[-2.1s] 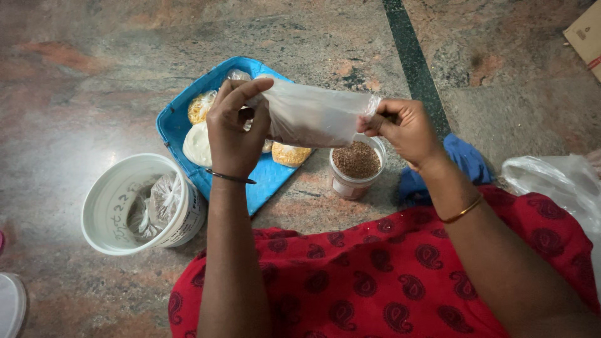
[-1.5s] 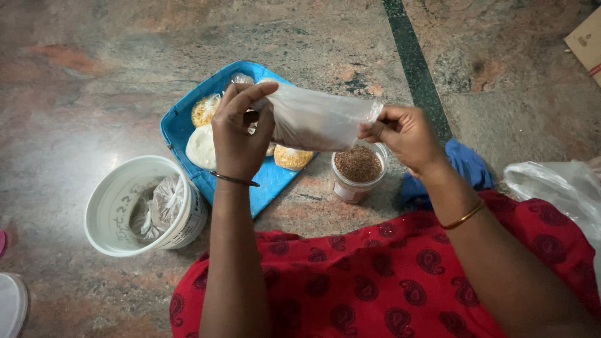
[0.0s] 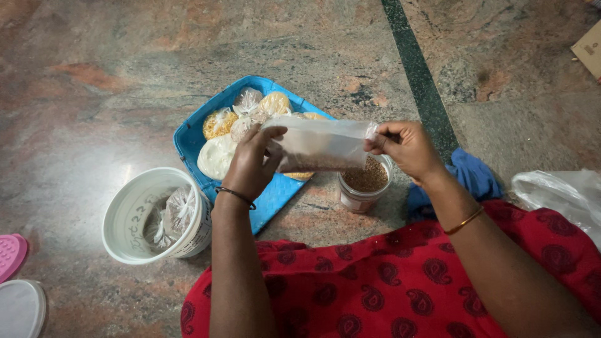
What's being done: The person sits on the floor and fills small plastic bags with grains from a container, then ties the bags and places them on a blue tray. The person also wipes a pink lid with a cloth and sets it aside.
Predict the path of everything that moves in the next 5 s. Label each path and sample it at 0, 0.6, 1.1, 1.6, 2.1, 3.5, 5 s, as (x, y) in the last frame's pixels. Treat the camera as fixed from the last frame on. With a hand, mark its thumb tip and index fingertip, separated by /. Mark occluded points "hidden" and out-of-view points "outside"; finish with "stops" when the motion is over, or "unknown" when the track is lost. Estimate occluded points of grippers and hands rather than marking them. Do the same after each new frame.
small translucent plastic bag: (322, 145) (318, 148) (319, 144) (319, 141) (320, 138) (322, 132) (323, 133)
left hand: (277, 153)/(282, 133) (269, 152)/(258, 142) (266, 140)/(263, 130) (270, 136)/(263, 133) (268, 134)/(249, 121) (263, 128)/(262, 119) (263, 124)/(264, 118)

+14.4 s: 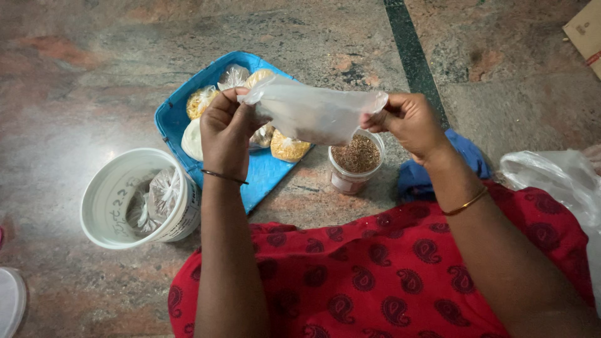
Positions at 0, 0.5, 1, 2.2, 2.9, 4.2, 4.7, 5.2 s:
small translucent plastic bag: (313, 111) (314, 111) (314, 111) (316, 114) (317, 115) (317, 114) (322, 118) (333, 125)
left hand: (249, 101)/(250, 93) (250, 101)/(250, 93) (250, 101)/(252, 93) (257, 100)/(259, 93) (260, 98)/(261, 92) (268, 101)/(258, 78) (283, 112)/(264, 82) (313, 142)/(263, 101)
right hand: (365, 117)/(363, 114) (368, 115)/(364, 111) (369, 113)/(365, 112) (362, 120)/(360, 115) (368, 118)/(363, 114) (369, 124)/(367, 128) (367, 136)/(362, 119) (380, 140)/(378, 141)

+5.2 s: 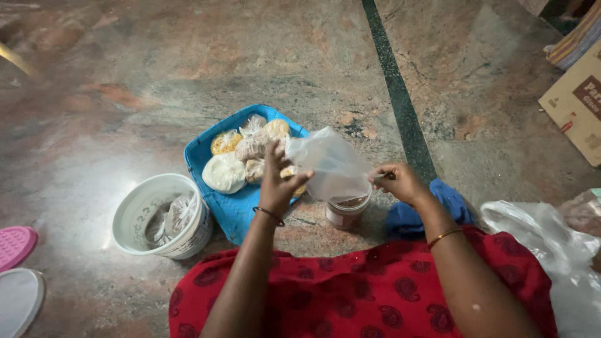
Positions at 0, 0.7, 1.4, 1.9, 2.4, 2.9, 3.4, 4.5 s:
small translucent plastic bag: (332, 164) (334, 160) (342, 156) (340, 155) (347, 161) (346, 166) (352, 161) (552, 209)
left hand: (313, 175)/(277, 141) (325, 181)/(318, 169) (324, 195)/(320, 170) (327, 196)/(320, 172) (320, 189)/(313, 173) (321, 190)/(312, 173) (321, 190)/(313, 173) (337, 198)/(339, 188)
right hand: (371, 179)/(369, 180) (355, 152)/(367, 116) (339, 127)/(340, 115) (340, 130)/(345, 121) (350, 133)/(351, 127) (349, 129)/(350, 125) (355, 127)/(353, 122) (552, 218)/(571, 204)

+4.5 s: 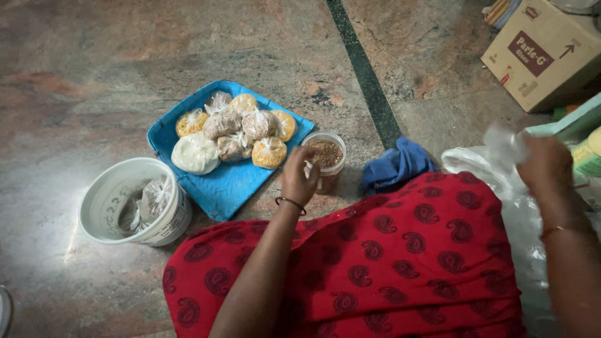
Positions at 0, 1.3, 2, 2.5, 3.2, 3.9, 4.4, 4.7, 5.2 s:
small clear jar of brown grains: (324, 161) (321, 148) (324, 150) (327, 148) outside outside outside outside outside
left hand: (317, 162)/(317, 152) (333, 172)/(301, 133) (335, 175)/(304, 134) (340, 172)/(312, 134) outside outside outside outside outside
right hand: (506, 158)/(520, 144) (342, 118)/(322, 126) (332, 124)/(324, 127) (334, 133)/(330, 124) outside outside outside outside outside

